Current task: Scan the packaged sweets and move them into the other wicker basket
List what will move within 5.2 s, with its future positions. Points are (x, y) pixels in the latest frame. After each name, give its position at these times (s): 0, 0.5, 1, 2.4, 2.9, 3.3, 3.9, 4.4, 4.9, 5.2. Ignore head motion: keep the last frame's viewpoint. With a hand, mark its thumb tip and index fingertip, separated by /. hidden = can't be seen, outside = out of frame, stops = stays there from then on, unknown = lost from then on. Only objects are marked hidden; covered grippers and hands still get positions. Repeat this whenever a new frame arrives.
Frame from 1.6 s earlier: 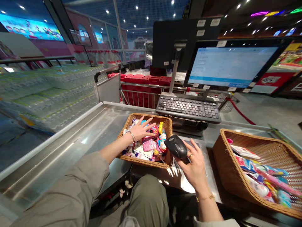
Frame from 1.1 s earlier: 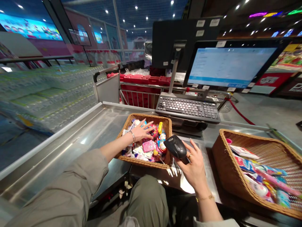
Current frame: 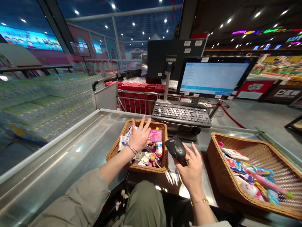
black handheld barcode scanner: (176, 149) (177, 149) (177, 150) (202, 149) (232, 156) (256, 163) (291, 181) (275, 173) (228, 155) (203, 150)
pink-backed blister pack of milk tablets: (155, 136) (160, 136) (161, 136) (178, 135) (197, 136) (208, 140) (247, 150) (238, 164) stops
left hand: (152, 140)/(152, 130) (156, 140)/(157, 130) (157, 140)/(158, 130) (175, 139)/(176, 128) (195, 141)/(197, 127) (207, 142)/(212, 129) (246, 148)/(261, 136) (227, 149)/(229, 133) (182, 146)/(185, 132) (165, 148)/(166, 134)
right hand: (176, 157)/(178, 152) (177, 157)/(179, 152) (179, 158)/(179, 153) (199, 159)/(203, 153) (224, 162)/(234, 158) (243, 166)/(261, 168) (265, 174)/(278, 182) (255, 170)/(270, 176) (220, 161)/(230, 157) (199, 158)/(204, 153)

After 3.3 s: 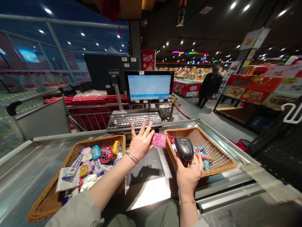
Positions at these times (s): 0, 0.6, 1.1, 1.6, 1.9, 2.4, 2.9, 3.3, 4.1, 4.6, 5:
black handheld barcode scanner: (184, 149) (201, 153) (194, 151) (167, 150) (151, 153) (130, 164) (119, 170) (117, 170) (119, 169) (122, 168) (123, 167)
pink-backed blister pack of milk tablets: (159, 140) (184, 139) (183, 152) stops
white and purple candy stick pack: (73, 168) (73, 168) (73, 168) (73, 168) (73, 168) (73, 168) (73, 168) (73, 168) (85, 166) (93, 164) (98, 167)
left hand: (154, 144)/(155, 131) (179, 139)/(184, 127) (167, 144)/(166, 131) (134, 156)/(134, 141) (117, 164)/(117, 149) (88, 175)/(87, 160) (81, 181)/(78, 163) (80, 175)/(75, 162) (57, 169)/(62, 170) (77, 163)/(82, 166) (83, 165)/(85, 169)
right hand: (177, 155)/(187, 151) (190, 155)/(197, 157) (184, 154)/(193, 155) (162, 157)/(170, 151) (147, 162)/(152, 155) (130, 173)/(132, 168) (120, 179)/(121, 173) (118, 179)/(119, 172) (119, 179)/(121, 172) (123, 177)/(125, 173) (125, 176)/(126, 172)

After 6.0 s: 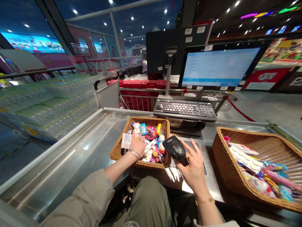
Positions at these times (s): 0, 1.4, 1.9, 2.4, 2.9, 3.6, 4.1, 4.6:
black handheld barcode scanner: (175, 148) (177, 148) (184, 147) (188, 146) (188, 146) (187, 147) (195, 146) (210, 146)
white and purple candy stick pack: (150, 146) (147, 138) (163, 131) (174, 128) (175, 128) (176, 127) (182, 128) (194, 128)
left hand: (146, 155)/(145, 149) (139, 140)/(141, 138) (152, 135)/(154, 132) (163, 131)/(164, 128) (164, 131)/(165, 128) (165, 131)/(166, 128) (170, 131)/(171, 128) (182, 131)/(182, 128)
right hand: (176, 157)/(176, 154) (179, 157)/(179, 152) (183, 156)/(185, 151) (188, 156)/(190, 151) (189, 156)/(191, 152) (189, 157)/(190, 153) (195, 155)/(197, 150) (207, 155)/(210, 151)

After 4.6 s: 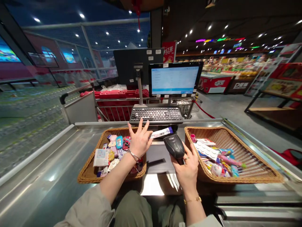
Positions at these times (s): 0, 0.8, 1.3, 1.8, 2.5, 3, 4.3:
black handheld barcode scanner: (175, 146) (209, 148) (221, 152) (234, 156) (166, 149) (149, 154) (140, 157)
white and purple candy stick pack: (162, 132) (186, 134) (209, 136) (210, 147) hidden hidden hidden
left hand: (153, 137)/(153, 134) (175, 136)/(176, 133) (196, 134)/(201, 130) (194, 144)/(195, 130) (140, 153)/(138, 140) (118, 160)/(117, 146) (110, 155)/(112, 149)
right hand: (173, 155)/(175, 151) (202, 153)/(212, 150) unknown

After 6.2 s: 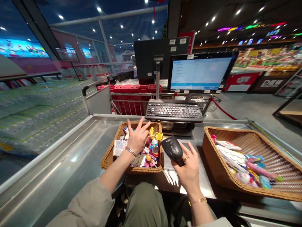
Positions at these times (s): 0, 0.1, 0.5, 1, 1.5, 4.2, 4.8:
black handheld barcode scanner: (172, 149) (172, 149) (171, 151) (171, 152) (171, 152) (271, 163) (194, 137)
left hand: (151, 134)/(149, 137) (152, 134)/(149, 136) (152, 133)/(150, 136) (152, 132)/(151, 136) (152, 131)/(151, 135) (210, 147)/(211, 138) (154, 144)/(155, 136)
right hand: (174, 158)/(174, 151) (175, 158)/(174, 151) (175, 160)/(173, 152) (176, 159)/(174, 154) (176, 160)/(174, 154) (251, 164)/(274, 167) (190, 145)/(194, 141)

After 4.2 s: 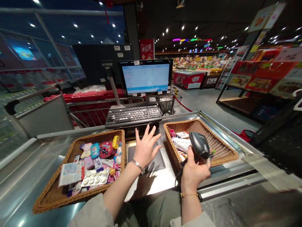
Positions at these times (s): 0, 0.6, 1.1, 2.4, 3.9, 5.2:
black handheld barcode scanner: (199, 146) (146, 140) (127, 152) (132, 151) (136, 148) (143, 150)
egg-shaped candy: (119, 151) (119, 151) (119, 151) (121, 151) (112, 142) (122, 136)
left hand: (160, 145)/(161, 136) (112, 157)/(113, 147) (108, 168)/(111, 158) (119, 163)/(120, 157) (108, 145)/(111, 149) (117, 137)/(124, 135)
right hand: (188, 151)/(202, 148) (142, 149)/(147, 144) (127, 160)/(129, 156) (131, 159)/(134, 156) (134, 157)/(138, 152) (140, 160)/(145, 146)

